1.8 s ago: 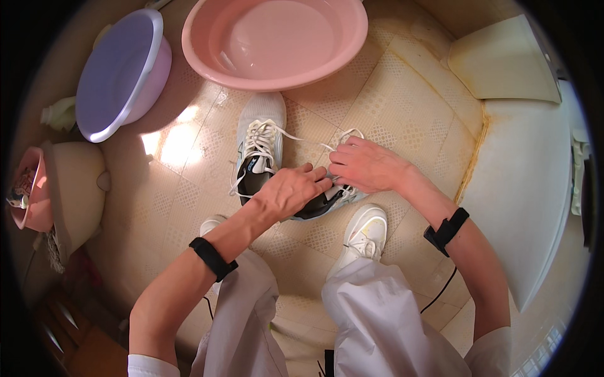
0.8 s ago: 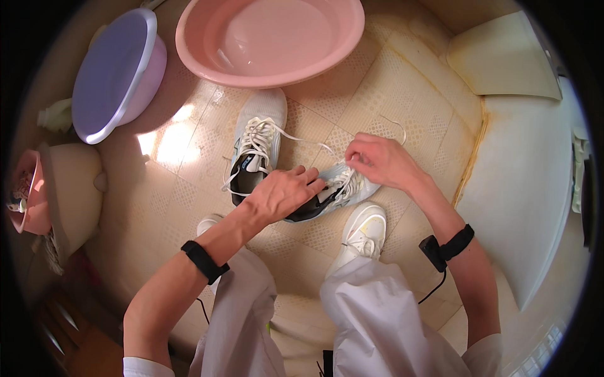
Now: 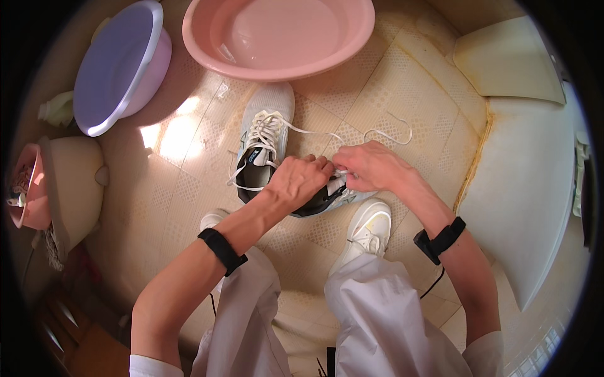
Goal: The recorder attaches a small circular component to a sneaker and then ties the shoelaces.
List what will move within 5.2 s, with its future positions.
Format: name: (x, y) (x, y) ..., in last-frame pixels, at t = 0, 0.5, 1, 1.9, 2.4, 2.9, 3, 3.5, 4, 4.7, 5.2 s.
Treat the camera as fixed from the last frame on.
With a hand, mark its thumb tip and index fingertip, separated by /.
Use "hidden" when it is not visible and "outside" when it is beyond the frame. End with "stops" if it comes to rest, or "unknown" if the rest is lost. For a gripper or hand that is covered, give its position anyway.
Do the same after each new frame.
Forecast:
light grey and blue sneaker: (337, 188) (340, 178) (347, 160) (346, 155) (348, 157) (345, 156) (347, 157) (348, 162) (345, 163) (342, 162) (339, 162)
white shoelace: (343, 172) (349, 169) (347, 155) (344, 153) (349, 159) (344, 155) (347, 157) (353, 162) (347, 164) (342, 162) (346, 174)
left hand: (317, 176)/(322, 170) (310, 170)/(317, 164) (327, 204)/(325, 152) (335, 179)/(327, 166) (331, 175)/(326, 166) (329, 179)/(325, 167) (330, 181)/(326, 168) (330, 184)/(328, 170) (331, 191)/(327, 181) (328, 188)/(324, 179) (324, 185)/(322, 176)
right hand: (351, 176)/(347, 167) (346, 191)/(356, 187) (345, 172)/(346, 174) (346, 168)/(341, 170) (356, 167)/(355, 171) (348, 166)/(341, 174) (351, 169)/(345, 178) (365, 171)/(361, 179) (351, 176)/(346, 191) (341, 193)/(348, 175) (369, 202)/(376, 201)

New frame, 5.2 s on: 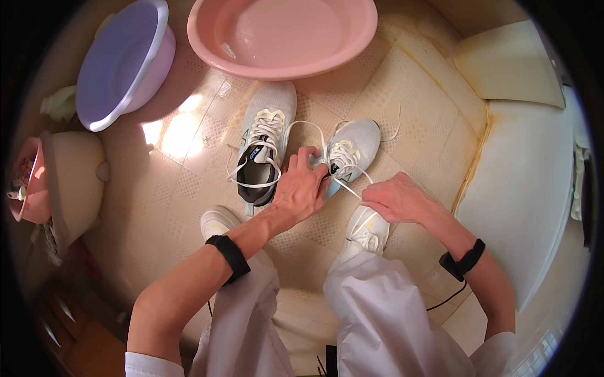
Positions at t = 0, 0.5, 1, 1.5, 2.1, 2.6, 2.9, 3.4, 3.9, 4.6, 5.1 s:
light grey and blue sneaker: (341, 160) (344, 161) (345, 156) (345, 162) (344, 160) (342, 160) (347, 157) (353, 150) stops
white shoelace: (347, 172) (348, 161) (344, 155) (351, 170) (346, 159) (358, 168) (358, 161) (355, 150) (355, 157) (353, 152) (352, 153)
left hand: (325, 183)/(323, 174) (326, 184)/(324, 176) (322, 186)/(324, 174) (329, 184)/(327, 175) (327, 183)/(326, 176) (325, 182)/(324, 174) (330, 180)/(329, 172) (336, 176)/(335, 166) (338, 177)/(335, 169) (336, 178)/(333, 169) (335, 171)/(334, 162)
right hand: (369, 201)/(377, 199) (365, 196)/(373, 185) (346, 179)/(345, 178) (390, 200)/(390, 196) (354, 189)/(361, 179) (391, 216)/(397, 213) (396, 184)/(399, 179) (362, 177)/(361, 166) (360, 174)/(360, 164) stops

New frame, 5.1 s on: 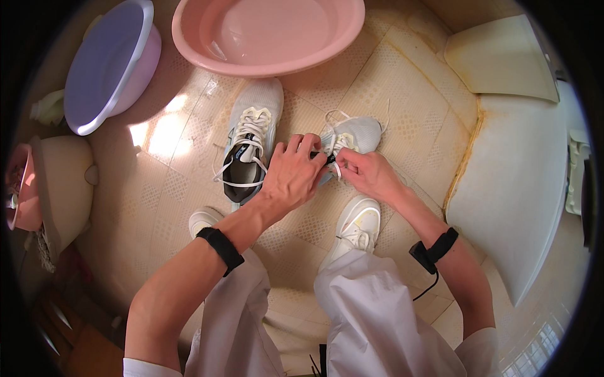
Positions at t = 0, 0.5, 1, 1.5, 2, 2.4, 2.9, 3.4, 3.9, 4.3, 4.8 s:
white shoelace: (338, 151) (344, 158) (341, 165) (343, 157) (349, 167) (341, 159) (343, 164) (341, 155) (340, 152) (348, 167) (342, 154)
right hand: (342, 172)/(344, 165) (348, 178)/(355, 168) (357, 183)/(364, 181) (340, 180)/(349, 172) (372, 192)/(378, 189) (344, 177)/(351, 166) (353, 193)/(359, 191) (342, 178)/(354, 171) (336, 168)/(344, 166) (364, 214)/(368, 209) (337, 174)/(348, 168)

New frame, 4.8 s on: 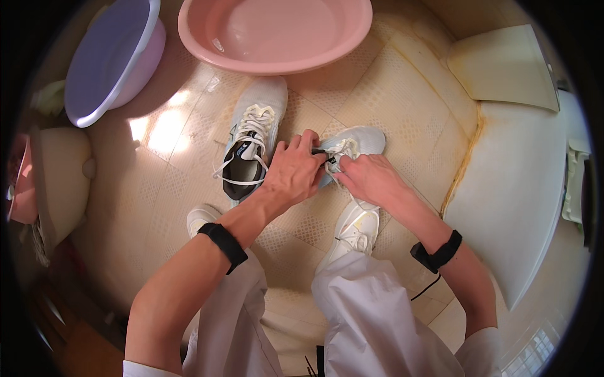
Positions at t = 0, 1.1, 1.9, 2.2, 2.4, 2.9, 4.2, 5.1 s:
white shoelace: (343, 156) (352, 177) (352, 169) (345, 159) (344, 160) (343, 164) (341, 166) (341, 173)
right hand: (338, 175)/(349, 170) (376, 239)/(382, 236) (370, 163)/(370, 160) (351, 145)/(350, 141) (349, 148)/(347, 146) (343, 149)/(345, 145) (341, 151)/(341, 145) (342, 153)/(341, 147)

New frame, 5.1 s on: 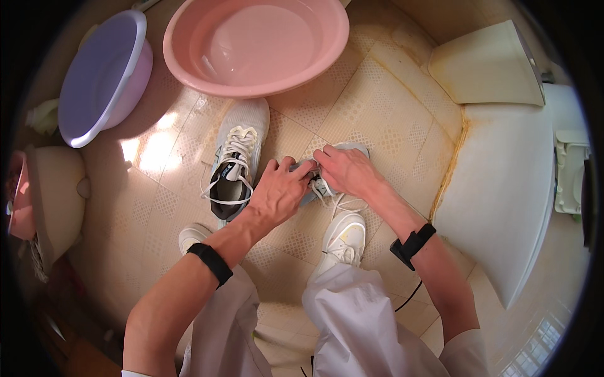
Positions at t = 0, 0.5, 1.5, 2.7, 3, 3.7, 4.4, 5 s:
white shoelace: (326, 188) (327, 176) (331, 179) (332, 178) (341, 164) (330, 182) (334, 168) (331, 175)
right hand: (325, 168)/(324, 162) (332, 154)/(337, 155) (337, 166)/(333, 161) (344, 165)/(334, 158) (386, 133)/(381, 122) (327, 174)/(326, 168) (359, 141)/(356, 127) (332, 168)/(334, 158)

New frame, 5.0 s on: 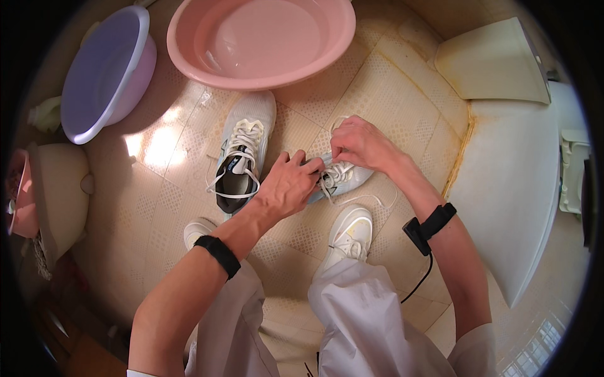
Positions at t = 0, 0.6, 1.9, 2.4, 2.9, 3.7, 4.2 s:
white shoelace: (338, 170) (345, 155) (336, 173) (336, 173) (342, 169) (343, 181) (341, 178)
left hand: (313, 188)/(315, 178) (315, 187)/(316, 177) (317, 194)/(312, 178) (318, 191)/(308, 184) (334, 186)/(328, 172) (327, 187)/(322, 180) (328, 192)/(323, 187)
right hand: (339, 162)/(340, 152) (372, 120)/(375, 119) (340, 186)/(343, 175) (347, 186)/(349, 180) (345, 187)/(348, 178) (350, 196)/(353, 191) (340, 196)/(348, 195)

